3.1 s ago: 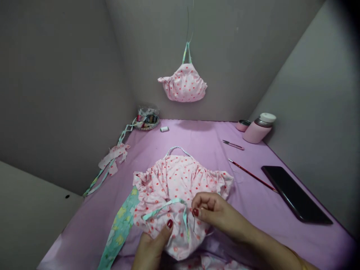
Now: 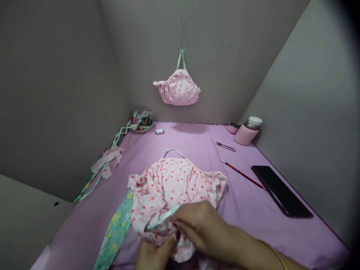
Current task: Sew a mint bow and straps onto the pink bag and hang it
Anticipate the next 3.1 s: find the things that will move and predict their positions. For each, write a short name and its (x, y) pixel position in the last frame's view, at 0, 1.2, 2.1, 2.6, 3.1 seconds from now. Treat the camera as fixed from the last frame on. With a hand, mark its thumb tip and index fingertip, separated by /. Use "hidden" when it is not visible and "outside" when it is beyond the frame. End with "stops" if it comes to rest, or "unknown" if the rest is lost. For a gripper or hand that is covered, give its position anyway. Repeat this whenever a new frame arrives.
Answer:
sewing needle with white thread: hidden hidden (175, 220) (177, 219) (179, 213)
right hand: (179, 224)/(179, 232) (174, 245)/(171, 246) (175, 222)/(176, 226) (176, 217)/(180, 222) (179, 212)/(181, 221)

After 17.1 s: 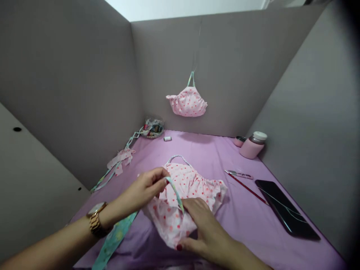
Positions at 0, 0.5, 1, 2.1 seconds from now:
pink dotted bag with mint bow: (183, 201) (180, 194) (183, 189) (182, 180)
left hand: (170, 181)/(170, 187) (183, 155)/(182, 153) (189, 141)/(187, 143) (185, 144)/(186, 150)
right hand: (177, 245)/(176, 209) (195, 168)/(194, 169) (184, 147)/(184, 147) (182, 140)/(184, 148)

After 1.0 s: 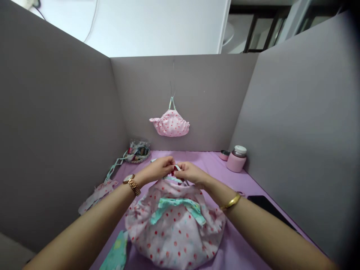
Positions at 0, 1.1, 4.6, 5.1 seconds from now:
pink dotted bag with mint bow: (175, 227) (173, 217) (163, 264) (167, 207)
left hand: (176, 166)/(174, 169) (171, 175)/(173, 181) unknown
right hand: (171, 174)/(171, 174) (168, 169)/(171, 177) (162, 183)/(165, 186) (164, 163)/(169, 166)

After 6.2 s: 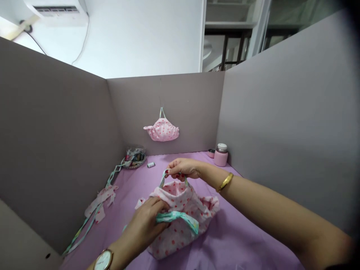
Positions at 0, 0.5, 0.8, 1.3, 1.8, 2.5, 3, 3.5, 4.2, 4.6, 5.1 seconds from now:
pink dotted bag with mint bow: (179, 219) (179, 220) (179, 218) (178, 220) (178, 221) (177, 219) (178, 220) (175, 202) (169, 193) (178, 221) (176, 221)
left hand: (167, 221)/(169, 217) (172, 207)/(172, 208) (171, 200)/(169, 201) (175, 202)/(170, 201) (178, 201)/(176, 212) (167, 217)/(164, 216) (173, 205)/(172, 215) (160, 169)/(157, 166) (132, 181)/(131, 183) (129, 211)/(126, 196) (156, 208)/(159, 204)
right hand: (166, 174)/(167, 177) (164, 175)/(165, 178) (171, 165)/(171, 165) (177, 205)/(175, 213) (177, 208)/(179, 217) (175, 218)/(175, 222) (186, 200)/(181, 198) (191, 176)/(189, 180) (206, 179)/(209, 184) (213, 190)/(210, 187) (194, 199)/(190, 200)

